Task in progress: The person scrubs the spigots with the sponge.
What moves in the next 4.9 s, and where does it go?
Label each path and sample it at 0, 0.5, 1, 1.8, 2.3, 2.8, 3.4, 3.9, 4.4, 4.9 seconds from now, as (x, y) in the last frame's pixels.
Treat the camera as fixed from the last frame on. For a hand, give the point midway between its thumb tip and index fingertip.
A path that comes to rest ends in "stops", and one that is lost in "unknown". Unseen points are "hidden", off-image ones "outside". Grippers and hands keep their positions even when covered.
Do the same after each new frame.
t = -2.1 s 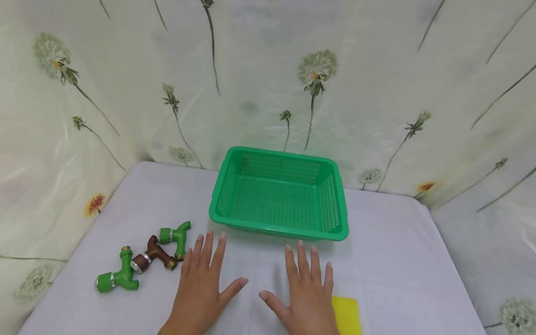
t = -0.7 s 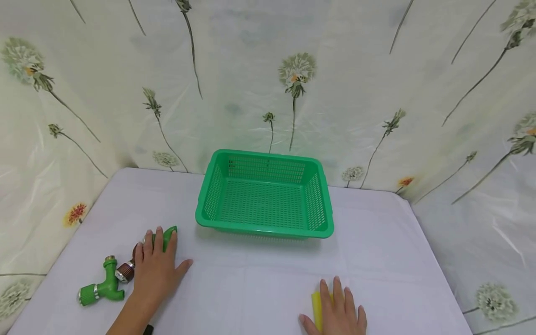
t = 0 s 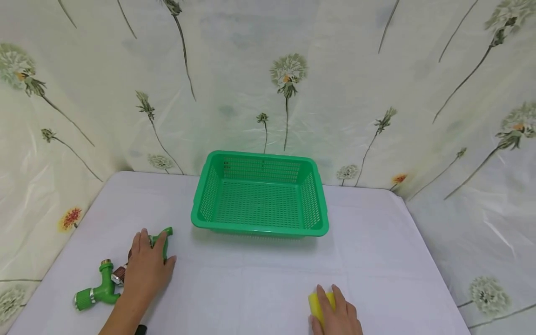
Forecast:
green spigot: (162, 239) (165, 245) (192, 268) (239, 264) (228, 301) (232, 281) (230, 259) (228, 265) (229, 254) (231, 241)
yellow sponge: (320, 305) (317, 302) (290, 296) (229, 290) (243, 279) (261, 264) (216, 286) (250, 256) (235, 250) (235, 233)
left hand: (183, 243) (179, 247) (204, 263) (252, 273) (254, 276) (249, 268) (246, 271) (247, 254) (246, 244) (249, 231)
right hand: (323, 299) (322, 297) (299, 286) (244, 303) (256, 290) (276, 272) (241, 298) (275, 261) (264, 263) (267, 245)

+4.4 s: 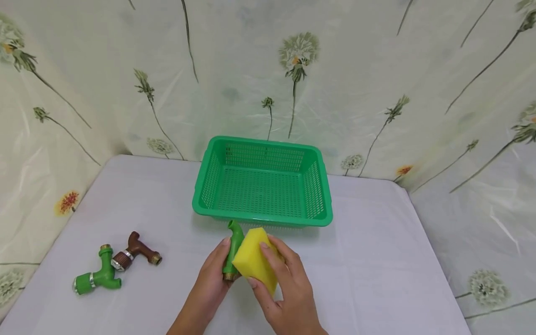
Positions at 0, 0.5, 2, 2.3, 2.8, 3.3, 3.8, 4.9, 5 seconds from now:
green spigot: (234, 247) (238, 233) (253, 227) (250, 224) (252, 231) (258, 217) (252, 223) (248, 225) (249, 228)
yellow sponge: (255, 259) (264, 238) (281, 221) (285, 222) (275, 219) (287, 213) (274, 216) (272, 217) (268, 216)
left hand: (249, 234) (253, 221) (268, 215) (265, 212) (270, 212) (270, 207) (268, 207) stops
right hand: (269, 256) (273, 238) (287, 219) (291, 220) (282, 218) (293, 211) (283, 213) (280, 213) (275, 214)

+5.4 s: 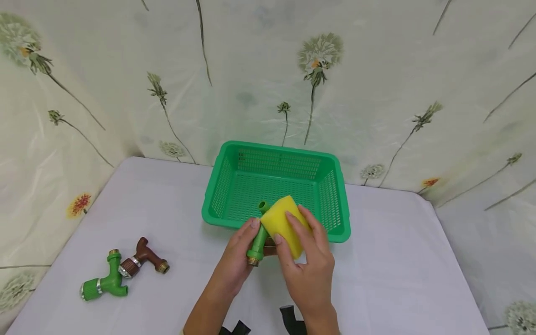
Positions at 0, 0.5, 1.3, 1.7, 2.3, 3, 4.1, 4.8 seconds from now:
green spigot: (260, 236) (272, 235) (272, 239) (275, 243) (267, 234) (248, 220) (254, 213) (251, 286)
yellow sponge: (285, 225) (294, 226) (302, 225) (295, 226) (295, 228) (275, 234) (284, 237) (281, 230)
left hand: (278, 220) (281, 224) (283, 226) (288, 229) (279, 221) (262, 213) (262, 211) (281, 222)
right hand: (292, 223) (303, 222) (311, 221) (303, 222) (305, 218) (283, 229) (299, 226) (293, 222)

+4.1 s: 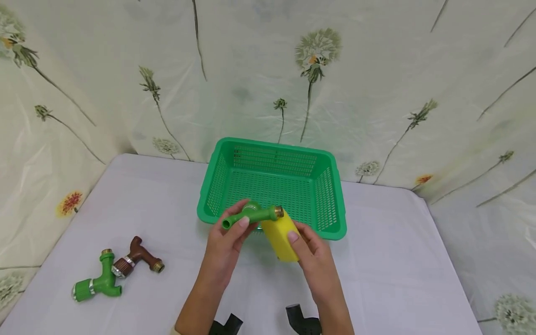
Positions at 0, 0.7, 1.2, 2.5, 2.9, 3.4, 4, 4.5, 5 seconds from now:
green spigot: (253, 214) (251, 289) (251, 289) (250, 275) (263, 243) (256, 222) (232, 201) (244, 204) (233, 197)
yellow sponge: (281, 235) (278, 228) (284, 224) (284, 223) (274, 225) (272, 230) (263, 230) (280, 226) (263, 227)
left hand: (258, 209) (278, 220) (275, 218) (257, 257) (259, 227) (255, 211) (250, 211) (243, 208) (249, 210)
right hand: (296, 225) (290, 220) (296, 217) (295, 219) (282, 223) (277, 230) (272, 230) (286, 226) (269, 230)

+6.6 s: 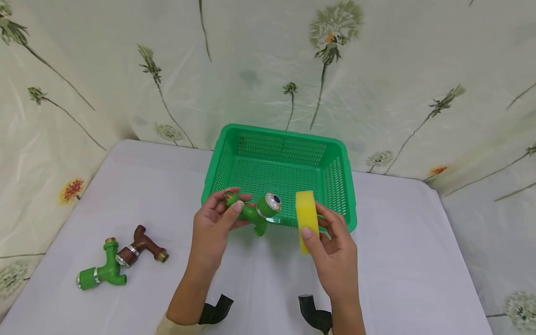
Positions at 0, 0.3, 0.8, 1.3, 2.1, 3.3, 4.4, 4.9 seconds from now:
green spigot: (254, 213) (264, 228) (260, 226) (267, 239) (262, 234) (261, 240) (267, 218) (259, 222)
yellow sponge: (307, 220) (299, 222) (309, 224) (304, 231) (301, 227) (319, 228) (302, 224) (285, 244)
left hand: (252, 195) (267, 202) (264, 203) (275, 216) (266, 211) (268, 217) (266, 212) (271, 222)
right hand: (314, 215) (311, 219) (317, 219) (311, 230) (315, 220) (322, 227) (312, 229) (297, 251)

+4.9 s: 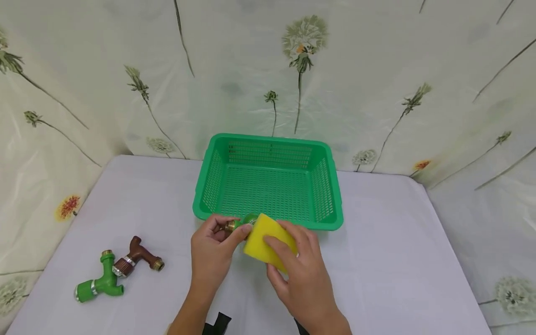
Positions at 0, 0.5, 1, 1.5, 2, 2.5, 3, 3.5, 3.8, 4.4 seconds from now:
green spigot: (245, 223) (253, 234) (258, 237) (260, 232) (267, 232) (263, 230) (261, 224) (252, 219) (249, 220) (238, 218)
yellow sponge: (270, 242) (294, 244) (292, 250) (281, 258) (282, 249) (305, 237) (258, 267) (288, 257) (274, 259) (279, 260)
left hand: (257, 223) (254, 229) (254, 239) (258, 234) (279, 247) (270, 243) (265, 237) (265, 233) (264, 232) (257, 227)
right hand: (281, 248) (297, 248) (300, 253) (292, 257) (294, 248) (313, 236) (273, 267) (296, 256) (285, 259) (290, 259)

